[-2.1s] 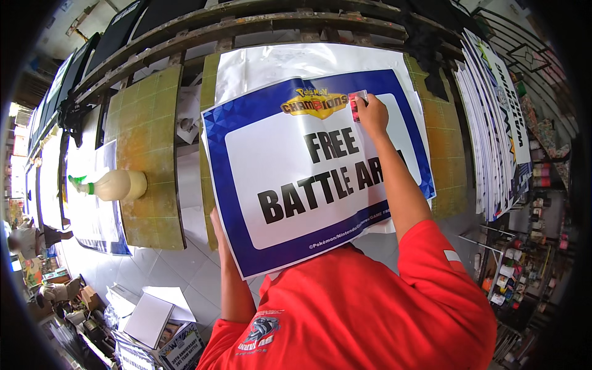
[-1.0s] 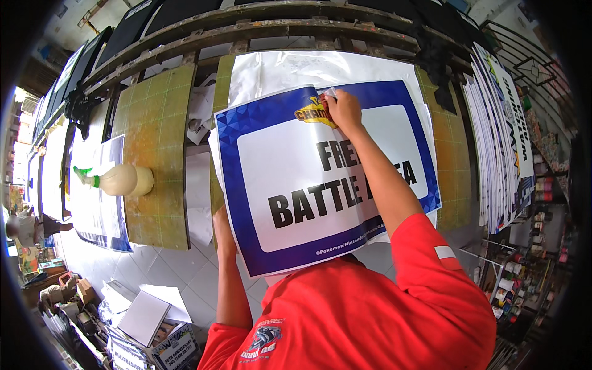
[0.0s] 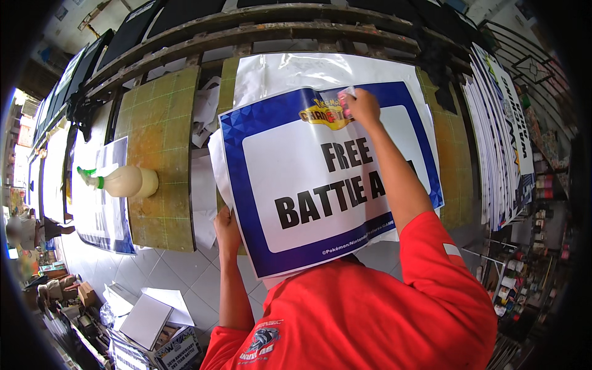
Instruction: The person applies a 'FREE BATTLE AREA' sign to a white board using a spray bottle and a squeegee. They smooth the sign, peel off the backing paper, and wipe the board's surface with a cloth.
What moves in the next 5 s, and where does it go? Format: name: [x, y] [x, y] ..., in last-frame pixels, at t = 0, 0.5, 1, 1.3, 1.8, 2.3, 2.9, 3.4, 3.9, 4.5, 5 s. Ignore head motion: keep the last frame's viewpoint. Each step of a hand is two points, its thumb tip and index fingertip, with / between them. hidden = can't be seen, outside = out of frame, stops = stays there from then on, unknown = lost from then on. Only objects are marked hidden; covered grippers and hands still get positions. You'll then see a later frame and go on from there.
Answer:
small red squeegee: [346, 104] [344, 122] [384, 140] [383, 140] [374, 145] [376, 177] [415, 187] [395, 206] [363, 216] [401, 201] [379, 209]
white backing paper: [219, 171] [220, 171] [220, 179] [218, 189] [222, 188] [223, 190] [225, 191] [223, 191] [222, 189] [217, 194] [219, 198]
left hand: [233, 207]/[231, 218] [233, 208]/[234, 213] [230, 203]/[225, 218] [223, 203]/[216, 219] [224, 202]/[220, 217] [224, 201]/[224, 216] [225, 200]/[226, 211] [224, 198]/[227, 209] [221, 198]/[225, 204] [214, 196]/[216, 202] [215, 195]/[217, 204]
right hand: [342, 94]/[347, 97] [342, 117]/[349, 119] [386, 133]/[388, 137] [385, 133]/[387, 138] [376, 138]/[380, 144] [378, 171]/[382, 175] [409, 180]/[412, 181] [397, 201]/[399, 202] [370, 208]/[375, 209] [403, 194]/[408, 197] [381, 204]/[386, 208]

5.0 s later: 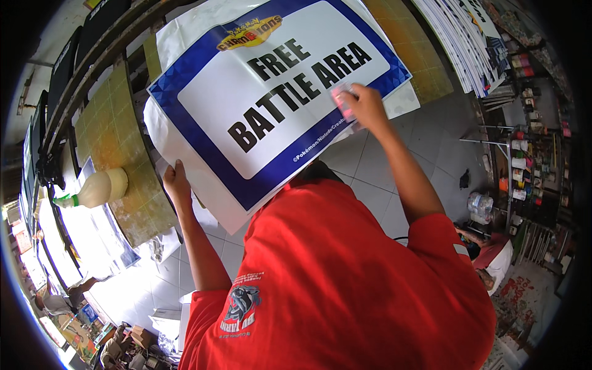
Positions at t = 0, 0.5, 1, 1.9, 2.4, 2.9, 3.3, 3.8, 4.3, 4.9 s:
small red squeegee: [342, 102] [327, 114] [330, 113] [314, 82] [329, 65] [318, 72] [323, 43] [292, 44] [262, 28] [251, 31]
left hand: [178, 161]/[184, 169] [175, 161]/[182, 170] [171, 163]/[177, 167] [173, 164]/[178, 173] [173, 166]/[178, 176] [173, 168]/[177, 179] [175, 166]/[181, 170] [174, 169]/[181, 173] [176, 171]/[182, 182] [178, 173]/[183, 185]
right hand: [341, 95]/[349, 99] [325, 107]/[336, 108] [326, 107]/[336, 108] [314, 73]/[321, 74] [326, 58]/[334, 61] [314, 64]/[322, 64] [316, 35]/[324, 38] [286, 36]/[296, 40] [257, 19]/[265, 20] [246, 21]/[257, 20]

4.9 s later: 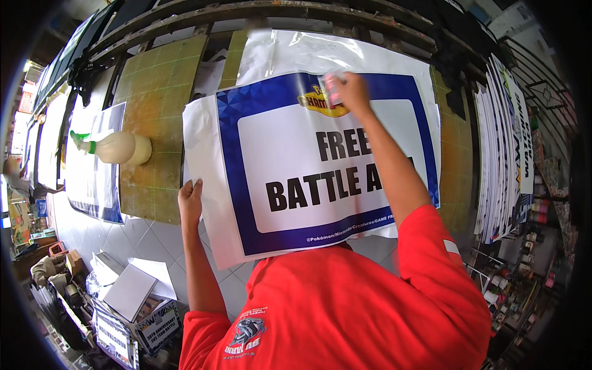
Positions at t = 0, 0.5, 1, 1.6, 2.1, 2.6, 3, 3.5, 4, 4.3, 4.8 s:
small red squeegee: [332, 89] [324, 104] [334, 88] [374, 87] [321, 89] [391, 147] hidden hidden hidden hidden hidden
left hand: [199, 181]/[198, 194] [198, 182]/[201, 192] [199, 180]/[202, 191] [200, 180]/[200, 193] [199, 181]/[197, 195] [198, 178]/[202, 185] [198, 173]/[200, 183] [197, 173]/[201, 180] [197, 173]/[202, 177] [197, 174]/[199, 175] [199, 175]/[203, 184]
right hand: [333, 77]/[342, 81] [324, 95]/[333, 101] [332, 77]/[340, 79] [374, 78]/[380, 80] [320, 81]/[329, 84] [388, 139]/[390, 140] [363, 246]/[363, 224] [360, 245]/[362, 224] [359, 244]/[363, 224] [357, 244]/[364, 226] [359, 242]/[368, 222]

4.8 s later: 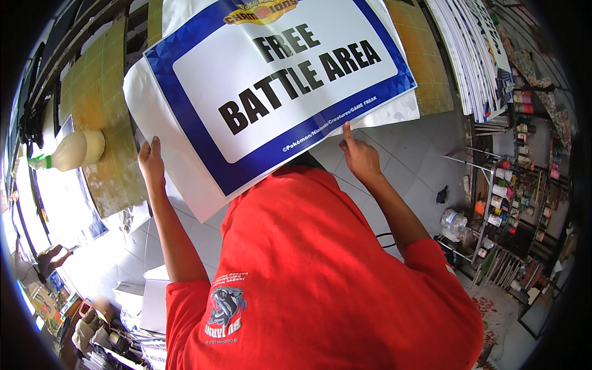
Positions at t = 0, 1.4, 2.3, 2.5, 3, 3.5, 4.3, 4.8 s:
small red squeegee: hidden [352, 149] [366, 142] [364, 141] [362, 144] [360, 143] [352, 134] [349, 135]
right hand: [346, 148]/[347, 121] [345, 148]/[366, 123] [368, 123]/[361, 129] [366, 121]/[365, 127] [363, 126]/[362, 125] [362, 124]/[361, 125] [353, 113]/[356, 125] [353, 112]/[354, 125]

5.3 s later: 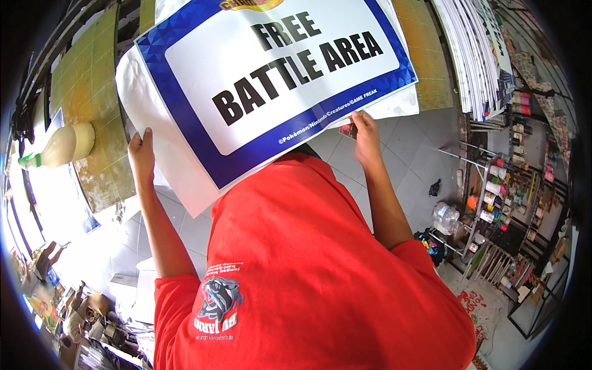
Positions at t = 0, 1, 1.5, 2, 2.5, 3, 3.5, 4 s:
blue and white FREE BATTLE AREA sign: [281, 58] [275, 61] [275, 60] [278, 59] [278, 58] [277, 61] [272, 65] [271, 65]
small red squeegee: [348, 130] [340, 88] [340, 88] [340, 87] [344, 58] [346, 70] [327, 118] [327, 125]
white backing paper: [165, 134] [159, 134] [154, 136] [149, 134] [147, 138] [153, 135] stops
left hand: [148, 127]/[150, 143] [139, 132]/[146, 128] [128, 135]/[136, 130] [126, 140]/[129, 147] [125, 144]/[126, 160] stops
right hand: [353, 113]/[350, 117] [339, 82]/[333, 74] [335, 83]/[332, 74] [335, 83]/[332, 74] [344, 52]/[347, 46] [347, 61]/[338, 52] [320, 131]/[317, 118] [325, 130]/[319, 123]

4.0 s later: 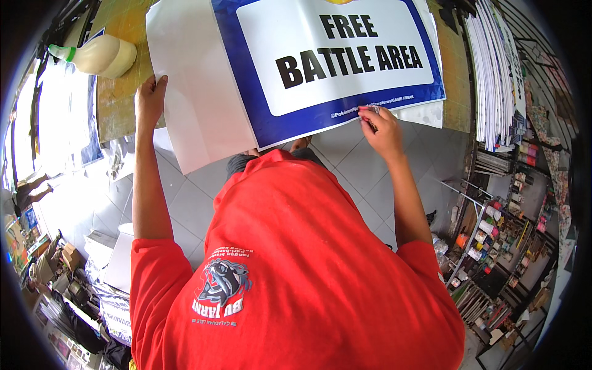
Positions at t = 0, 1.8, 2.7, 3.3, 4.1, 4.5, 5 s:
blue and white FREE BATTLE AREA sign: [337, 48] [368, 58] [374, 50] [367, 51] [333, 53] [335, 46] [337, 48]
small red squeegee: [367, 116] [369, 123] [352, 132] [352, 133] [363, 146] [390, 84] [377, 69]
white backing paper: [196, 80] [338, 34] [329, 64] [325, 67] [238, 74] [199, 81] [196, 82]
left hand: [165, 77]/[158, 91] outside outside outside [203, 4]/[210, 10] [165, 73]/[170, 80] [159, 86]/[163, 96]
right hand: [364, 120]/[361, 111] [362, 121]/[364, 119] [360, 114]/[358, 113] [360, 116]/[358, 113] [371, 136]/[368, 131] [395, 80]/[403, 68] [381, 64]/[386, 55]

